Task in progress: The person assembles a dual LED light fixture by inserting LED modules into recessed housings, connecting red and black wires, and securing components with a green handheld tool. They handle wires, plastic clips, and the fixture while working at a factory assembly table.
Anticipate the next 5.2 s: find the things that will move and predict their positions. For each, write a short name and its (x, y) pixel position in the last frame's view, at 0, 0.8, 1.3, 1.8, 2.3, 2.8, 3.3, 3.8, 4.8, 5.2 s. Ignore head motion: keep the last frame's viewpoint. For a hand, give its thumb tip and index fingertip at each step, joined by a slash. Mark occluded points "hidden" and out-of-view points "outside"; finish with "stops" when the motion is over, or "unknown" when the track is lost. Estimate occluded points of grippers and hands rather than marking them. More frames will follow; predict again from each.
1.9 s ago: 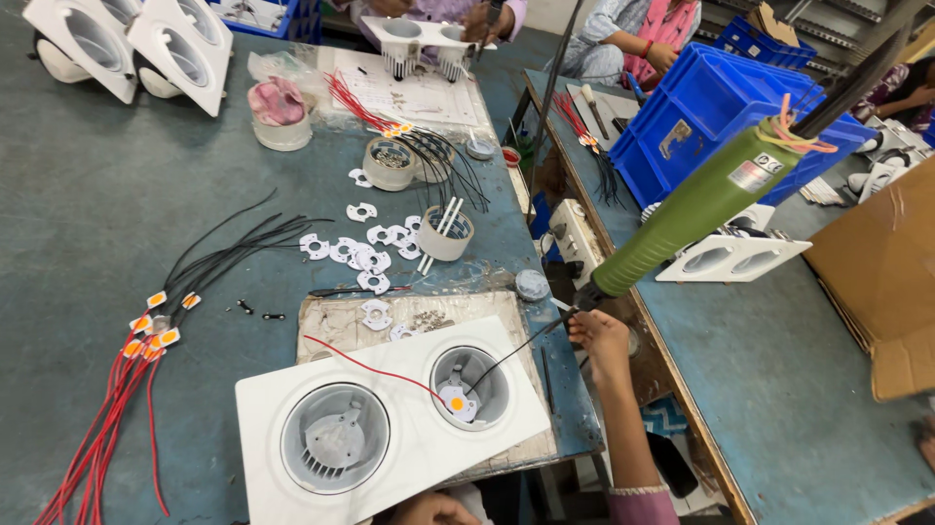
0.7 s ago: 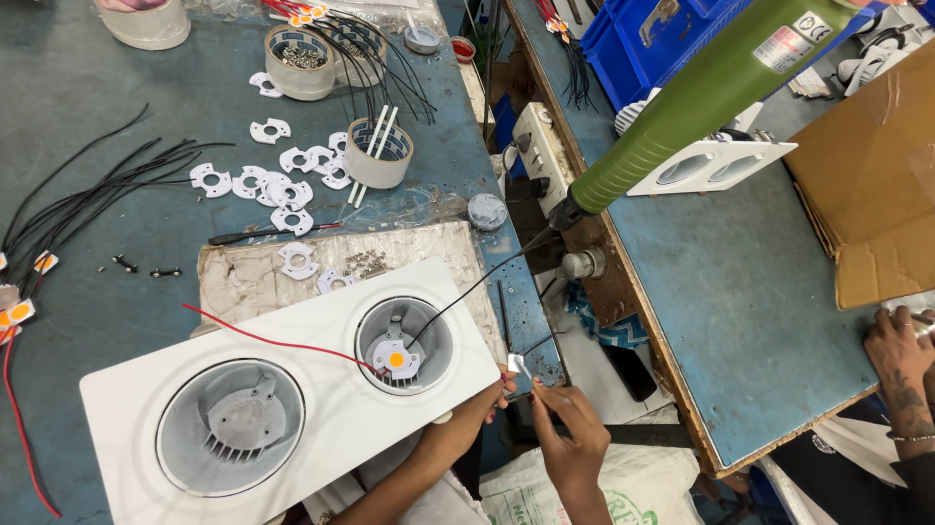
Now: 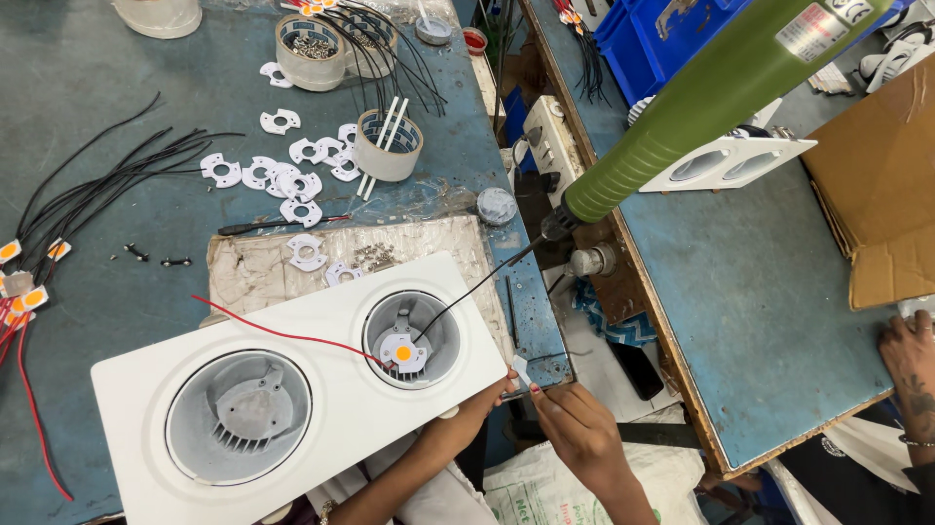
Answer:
LED chip with red and black wires: (519, 366) (523, 370) (521, 376) (536, 412) (490, 471) (275, 506) (243, 407) (240, 411) (235, 420) (235, 420)
small paste applicator stick: (527, 381) (539, 382) (554, 250) (515, 216) hidden hidden hidden hidden hidden hidden
left hand: (504, 377)/(513, 379) (504, 378)/(515, 383) (503, 382)/(510, 391) (517, 420)/(519, 425) (462, 484)/(467, 472) (274, 516)/(280, 493) (240, 414)/(218, 413) (265, 385)/(259, 363) (236, 376)/(230, 358) (225, 374)/(220, 356)
right hand: (538, 408)/(538, 393) (561, 407)/(561, 393) (570, 261)/(564, 250) (520, 221)/(519, 213) (555, 492)/(500, 423) (384, 507)/(307, 497) (378, 397)/(292, 392) (331, 402)/(293, 409) (343, 206)/(342, 192) (339, 214)/(324, 199)

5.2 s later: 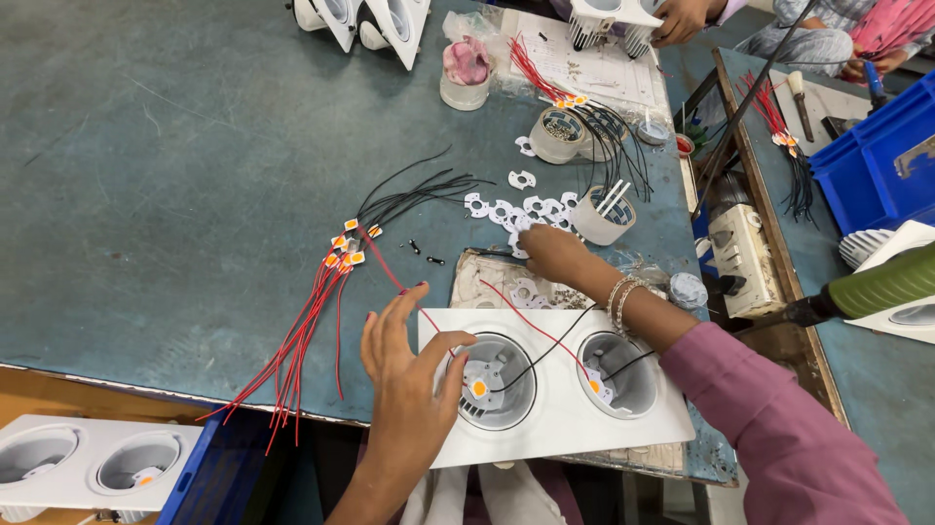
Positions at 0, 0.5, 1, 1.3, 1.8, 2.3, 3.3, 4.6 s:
white plastic LED holder ring: hidden (518, 238) (487, 390) (481, 393) (486, 404) stops
left hand: (464, 356)/(468, 341) (459, 353)/(460, 338) (444, 356)/(437, 330) (446, 346)/(442, 333) (478, 379)/(477, 381) (470, 379)/(465, 382) (467, 384)/(474, 381) (468, 386)/(468, 387)
right hand: (530, 261)/(521, 247) (527, 237)/(524, 231) (497, 376)/(488, 377) (480, 371)/(463, 363) (857, 434)/(814, 415) (922, 493)/(909, 472) (908, 480)/(898, 460) (910, 479)/(879, 470)

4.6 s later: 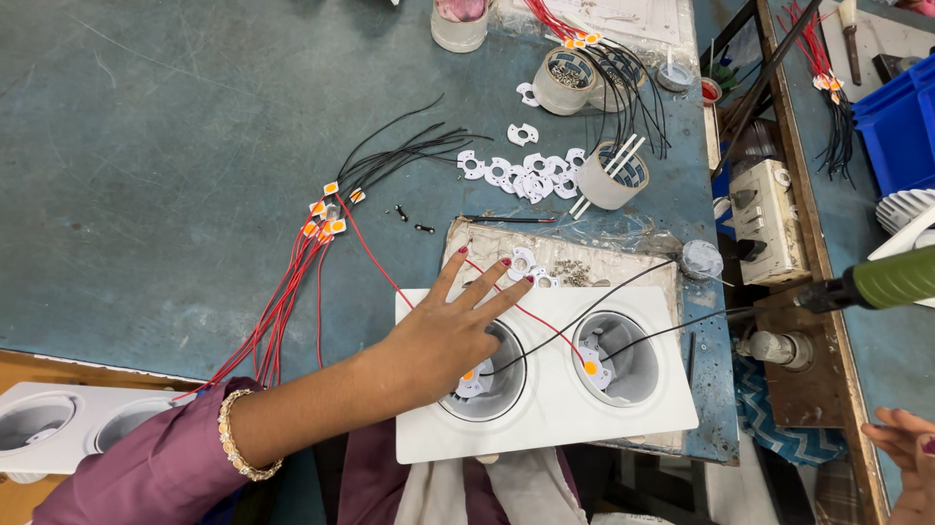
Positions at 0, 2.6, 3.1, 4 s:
white plastic LED holder ring: (475, 379) hidden hidden (426, 363)
left hand: (460, 360)/(460, 361) (402, 311)/(412, 288) (408, 333)/(401, 329) (426, 349)/(414, 348)
right hand: (927, 451)/(894, 440) (596, 299)/(599, 293) (686, 333)/(681, 322) (681, 321)/(674, 317)

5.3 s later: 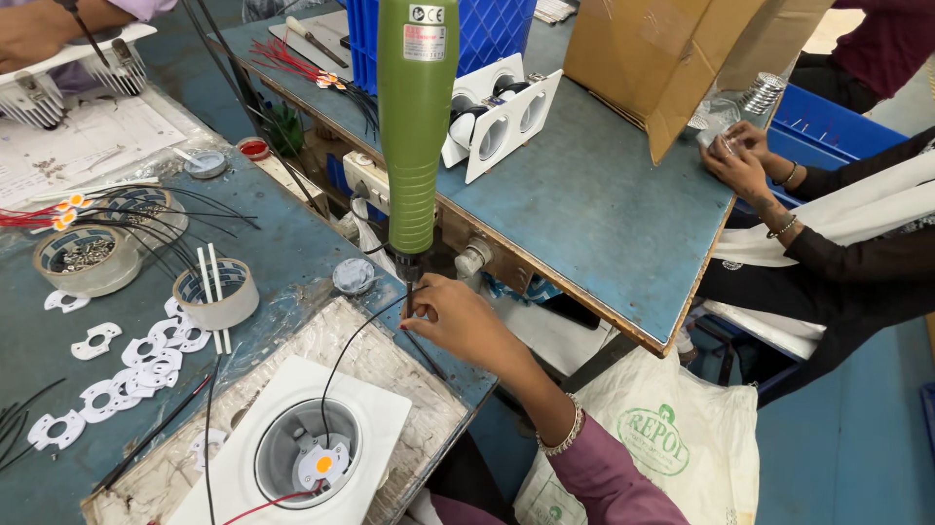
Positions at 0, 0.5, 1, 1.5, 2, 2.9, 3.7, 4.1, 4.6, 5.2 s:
white dual-socket light fixture: (270, 503) (270, 503) (270, 503) (270, 503) (270, 503) (270, 503) outside outside outside outside
green electric screwdriver: (415, 124) (380, 146) (492, 173) (265, 397) (259, 437) (149, 523) (520, 270) (445, 192) (329, 195) (303, 215)
right hand: (406, 327)/(416, 314) (403, 199)/(358, 160) (561, 200)/(467, 242) (441, 268)/(328, 327) (442, 344)/(326, 389) (377, 405)/(261, 434) (598, 233)/(503, 269) (488, 227)/(403, 242) (333, 255)/(266, 271) (312, 273)/(242, 291)

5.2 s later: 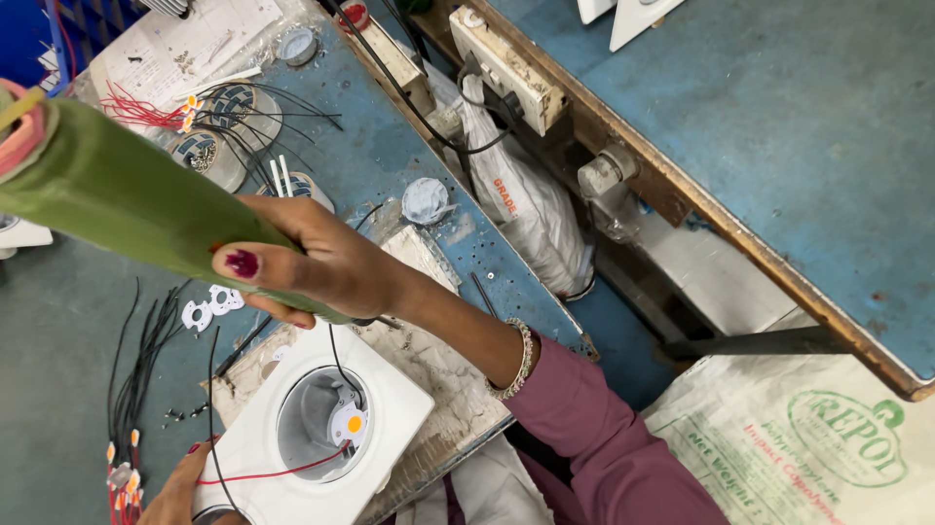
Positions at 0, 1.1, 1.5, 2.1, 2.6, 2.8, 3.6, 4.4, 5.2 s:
white dual-socket light fixture: (280, 470) (227, 503) (224, 505) (221, 508) (219, 507) (222, 507) (273, 486) (273, 486) (295, 471)
green electric screwdriver: (153, 211) (178, 237) (170, 239) (174, 222) (176, 218) (178, 211) (561, 198) (237, 492) (141, 422)
left hand: (228, 499)/(204, 449) (179, 523)/(161, 470) outside/(162, 467) outside/(167, 464) outside/(163, 467) outside/(169, 462) outside/(247, 524) outside outside
right hand: (236, 270)/(206, 265) (234, 284)/(190, 257) (222, 285)/(183, 255) (231, 270)/(178, 239) (234, 268)/(184, 239) (245, 258)/(183, 228) outside/(457, 354) (175, 433)/(109, 431) (232, 467)/(121, 451)

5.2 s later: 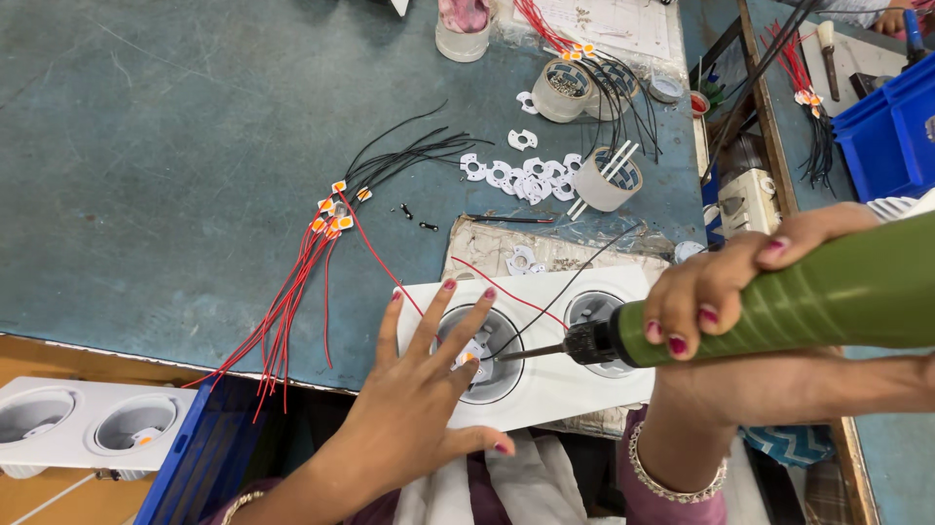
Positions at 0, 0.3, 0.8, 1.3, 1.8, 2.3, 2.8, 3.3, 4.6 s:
green electric screwdriver: (811, 296) (777, 278) (731, 292) (715, 292) (686, 284) (657, 282) (606, 248) (682, 246) (633, 290)
left hand: (510, 452)/(469, 361) (514, 432)/(462, 358) (511, 430)/(452, 375) (510, 429)/(447, 384) (510, 431)/(452, 377) (508, 429)/(453, 372) (504, 430)/(461, 348) (495, 410)/(456, 369) (467, 381)/(455, 376)
right hand: outside/(762, 292) (913, 368)/(686, 297) (779, 372)/(630, 286) (760, 378)/(608, 288) (715, 357)/(576, 281) (660, 345)/(538, 285) (608, 304)/(494, 256) (701, 323)/(567, 265) (683, 357)/(552, 289)

